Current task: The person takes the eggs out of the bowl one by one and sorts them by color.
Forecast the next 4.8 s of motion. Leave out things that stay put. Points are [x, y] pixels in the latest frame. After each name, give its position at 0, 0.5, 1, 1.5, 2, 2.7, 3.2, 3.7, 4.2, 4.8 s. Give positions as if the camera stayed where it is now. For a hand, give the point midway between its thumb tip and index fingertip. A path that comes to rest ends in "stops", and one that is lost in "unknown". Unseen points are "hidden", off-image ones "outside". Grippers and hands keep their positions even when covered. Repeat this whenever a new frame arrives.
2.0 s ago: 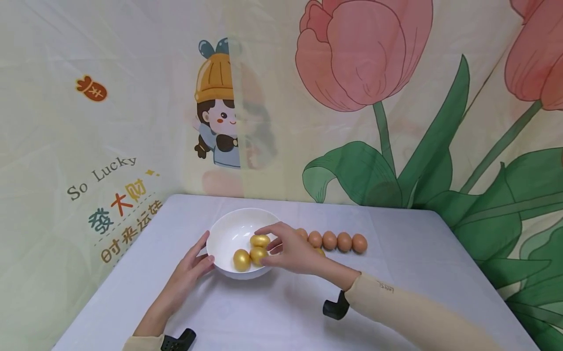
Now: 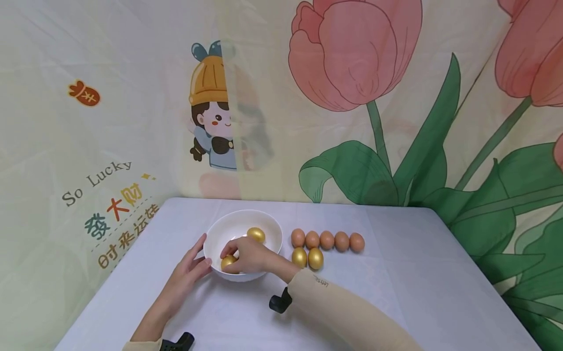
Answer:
golden egg: [228, 262] [227, 255] [232, 247] [253, 248] [303, 241] [334, 251] [333, 259] stops
right hand: [221, 266] [219, 258] [224, 250] [246, 250] [296, 242] [328, 251] [327, 260] stops

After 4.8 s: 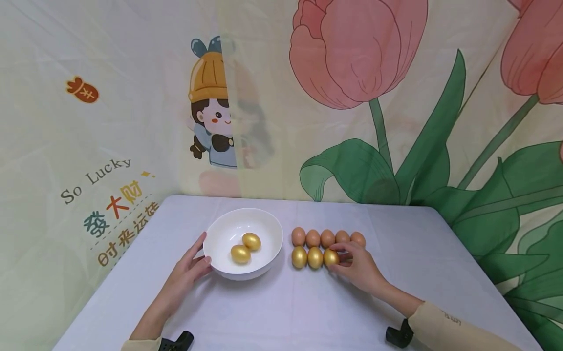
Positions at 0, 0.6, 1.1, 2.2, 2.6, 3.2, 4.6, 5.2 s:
golden egg: [240, 253] [240, 253] [240, 253] [240, 253] [240, 253] [230, 258] [233, 246] [267, 239]
right hand: [328, 261] [330, 261] [334, 257] [262, 234] [242, 240] [229, 253] [227, 249] [262, 240]

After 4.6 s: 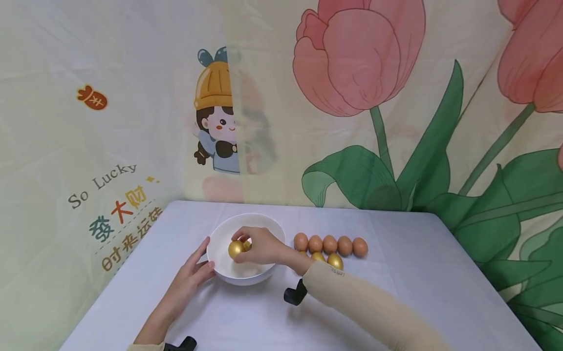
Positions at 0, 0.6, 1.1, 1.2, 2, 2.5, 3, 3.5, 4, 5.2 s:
golden egg: [237, 250] [270, 242] [306, 237] [314, 240] [356, 256] [356, 264] [354, 267] stops
right hand: [231, 253] [265, 245] [303, 240] [310, 243] [352, 257] [351, 267] stops

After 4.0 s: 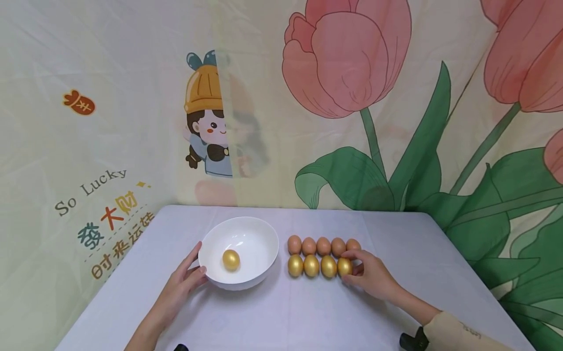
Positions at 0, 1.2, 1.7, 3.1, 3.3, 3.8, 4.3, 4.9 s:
golden egg: [230, 259] [230, 259] [230, 259] [230, 259] [230, 259] [230, 259] [219, 266] [220, 262]
right hand: [341, 269] [345, 269] [348, 261] [237, 249] [233, 249] [225, 257] [217, 267] [215, 263]

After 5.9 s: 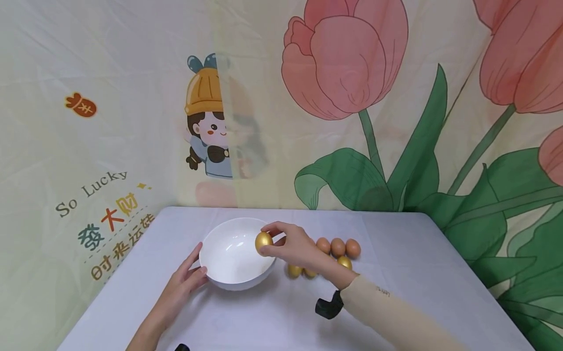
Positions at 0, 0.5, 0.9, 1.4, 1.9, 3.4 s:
golden egg: [263, 243] [307, 241] [337, 246] [359, 257] [363, 263] [358, 265]
right hand: [258, 243] [303, 240] [333, 245] [355, 255] [359, 262] [355, 266]

